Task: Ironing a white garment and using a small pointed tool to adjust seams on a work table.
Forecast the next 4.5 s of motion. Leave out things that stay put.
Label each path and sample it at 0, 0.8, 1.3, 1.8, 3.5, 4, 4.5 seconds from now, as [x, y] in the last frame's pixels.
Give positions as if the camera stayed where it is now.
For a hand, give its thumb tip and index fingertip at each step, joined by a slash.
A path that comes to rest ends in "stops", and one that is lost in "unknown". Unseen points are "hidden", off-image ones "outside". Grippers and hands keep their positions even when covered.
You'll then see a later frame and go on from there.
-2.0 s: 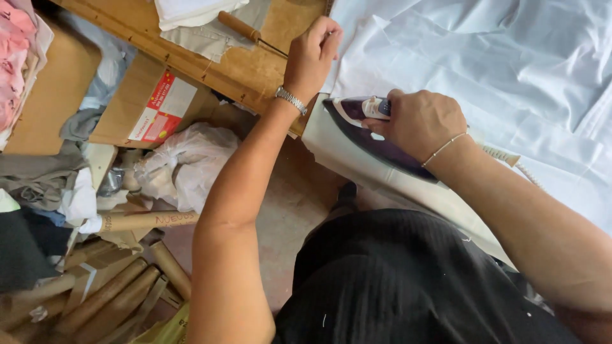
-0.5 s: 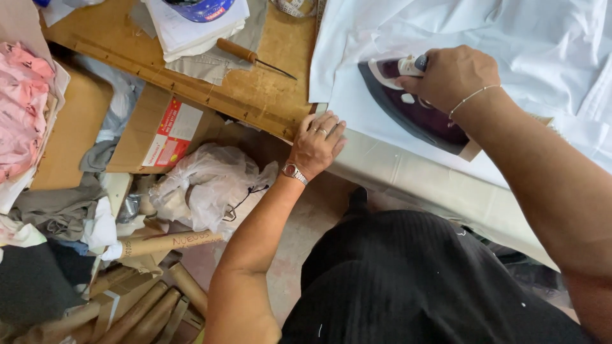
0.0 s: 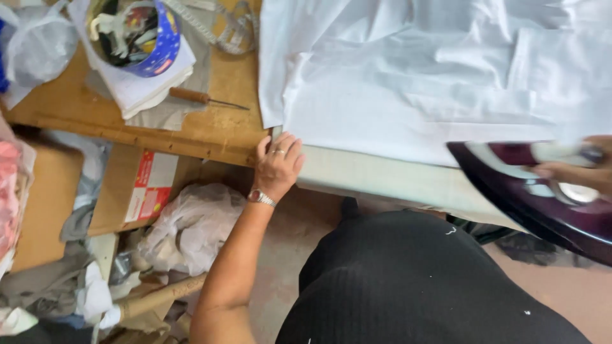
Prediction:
purple and white steam iron: [545, 191] outside outside outside stops
wooden-handled pointed tool: [204, 98] [204, 98] [204, 98] [204, 98] [204, 98] [206, 107] [577, 165]
left hand: [303, 154]/[301, 142] [409, 152]/[423, 150] [287, 122]/[306, 113] [496, 159]/[509, 159] [255, 118]/[274, 84] [195, 110]/[197, 108] [565, 201]/[573, 196]
right hand: [518, 174]/[564, 182] outside outside outside unknown

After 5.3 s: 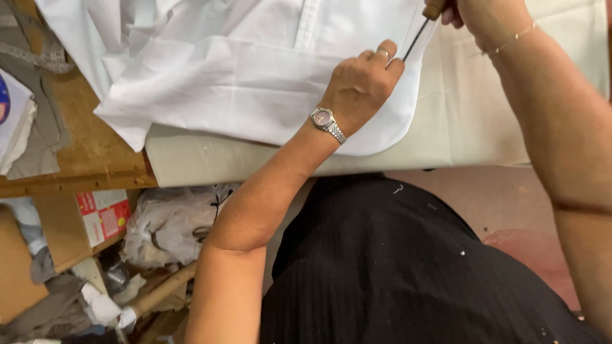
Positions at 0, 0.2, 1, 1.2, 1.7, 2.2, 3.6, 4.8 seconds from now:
wooden-handled pointed tool: [428, 17] [398, 45] [384, 65] [392, 68] hidden hidden [481, 131] hidden
left hand: [363, 68]/[378, 79] [363, 97]/[378, 104] [379, 147]/[389, 104] [379, 141]/[390, 104] [376, 139]/[386, 98] [376, 95]/[371, 66] [355, 82]/[351, 59] [397, 146]/[402, 127]
right hand: [446, 11]/[460, 13] [404, 28]/[404, 48] [371, 57]/[380, 44] [380, 59]/[384, 44] unknown

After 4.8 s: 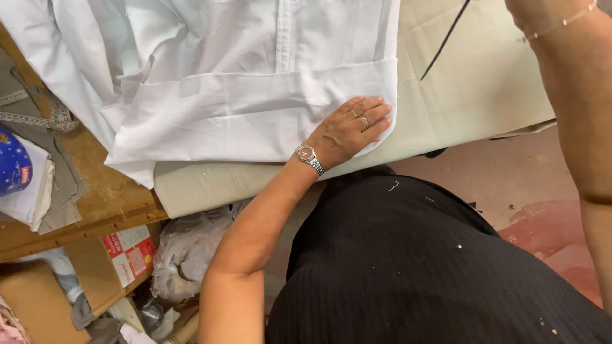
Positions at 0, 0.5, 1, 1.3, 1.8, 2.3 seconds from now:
wooden-handled pointed tool: hidden hidden [351, 58] [354, 50] [360, 47] [366, 48]
left hand: [386, 138]/[387, 119] [382, 136]/[392, 119] [371, 121]/[392, 117] [375, 127]/[393, 112] [377, 146]/[392, 116] [373, 146]/[392, 115]

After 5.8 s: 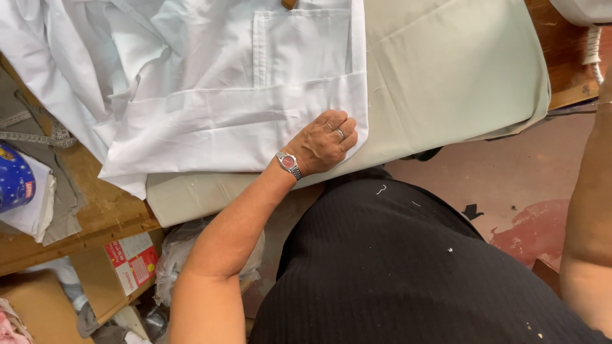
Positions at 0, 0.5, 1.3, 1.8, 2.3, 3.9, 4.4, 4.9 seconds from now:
purple and white steam iron: [585, 11] [506, 57] [320, 166] [290, 152] [264, 146] hidden hidden outside
white garment: [196, 81] [196, 81] [196, 81] [196, 81] [196, 81] [196, 81] [191, 84] [174, 69]
left hand: [346, 137]/[354, 134] [357, 137]/[365, 108] [308, 114]/[291, 78] [216, 107]/[187, 89] [265, 175]/[260, 162] [282, 176]/[287, 166] [299, 117]/[302, 116] [277, 115]/[281, 111]

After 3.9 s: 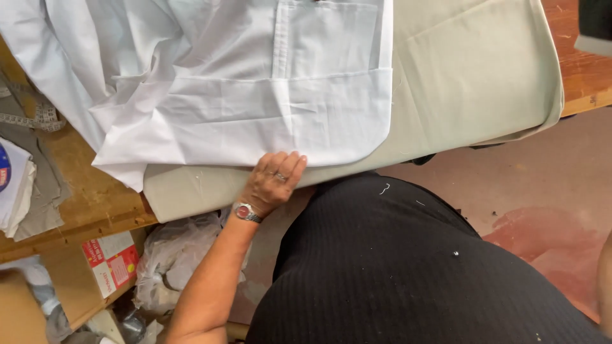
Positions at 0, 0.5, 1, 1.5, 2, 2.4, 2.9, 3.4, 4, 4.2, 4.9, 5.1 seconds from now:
white garment: [220, 76] [214, 68] [205, 49] [202, 48] [194, 64] [96, 67] [139, 60] [127, 77] [89, 80] [76, 79] [48, 93] [48, 100]
wooden-handled pointed tool: outside outside outside outside outside [307, 1] [290, 91] [270, 131] [251, 104] [237, 123] [229, 135] [228, 142]
left hand: [300, 170]/[306, 160] [317, 111]/[319, 110] [296, 106]/[299, 103] [303, 117]/[303, 111] [306, 149]/[313, 143] [219, 164]/[231, 156] [124, 128]/[116, 135] [94, 131]/[93, 148] [60, 134]/[68, 151] [72, 128]/[71, 148] [96, 167]/[70, 148] [89, 172]/[71, 151]

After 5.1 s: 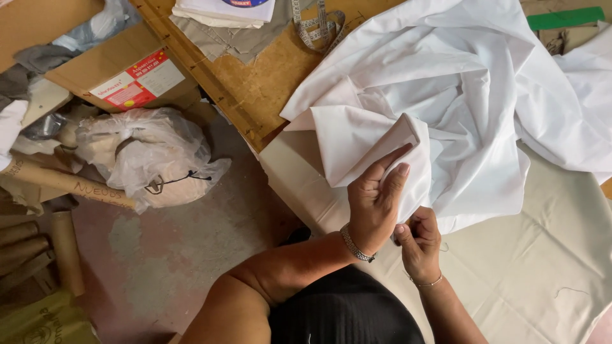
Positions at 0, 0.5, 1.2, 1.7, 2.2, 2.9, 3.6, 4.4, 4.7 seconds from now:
white garment: [426, 110] [426, 116] [423, 116] [427, 118] [425, 119] [422, 117] [422, 119] [420, 123] [418, 124]
wooden-handled pointed tool: [409, 226] [416, 234] [412, 234] hidden hidden hidden [408, 236] [413, 238] [408, 244]
left hand: [402, 166]/[408, 144] [419, 163]/[422, 141] [420, 173]/[393, 197] [433, 176]/[439, 158] [411, 180]/[418, 165] [417, 176]/[421, 150] [416, 178]/[421, 168] [423, 191]/[427, 166] [408, 185]/[417, 188]
right hand: [402, 227]/[405, 214] [405, 233]/[409, 220] [400, 237]/[409, 229] [412, 236]/[403, 234] [399, 240]/[403, 241] [400, 240]/[399, 242] [400, 240]/[406, 246] [411, 244]/[409, 252] [400, 249]/[408, 257]

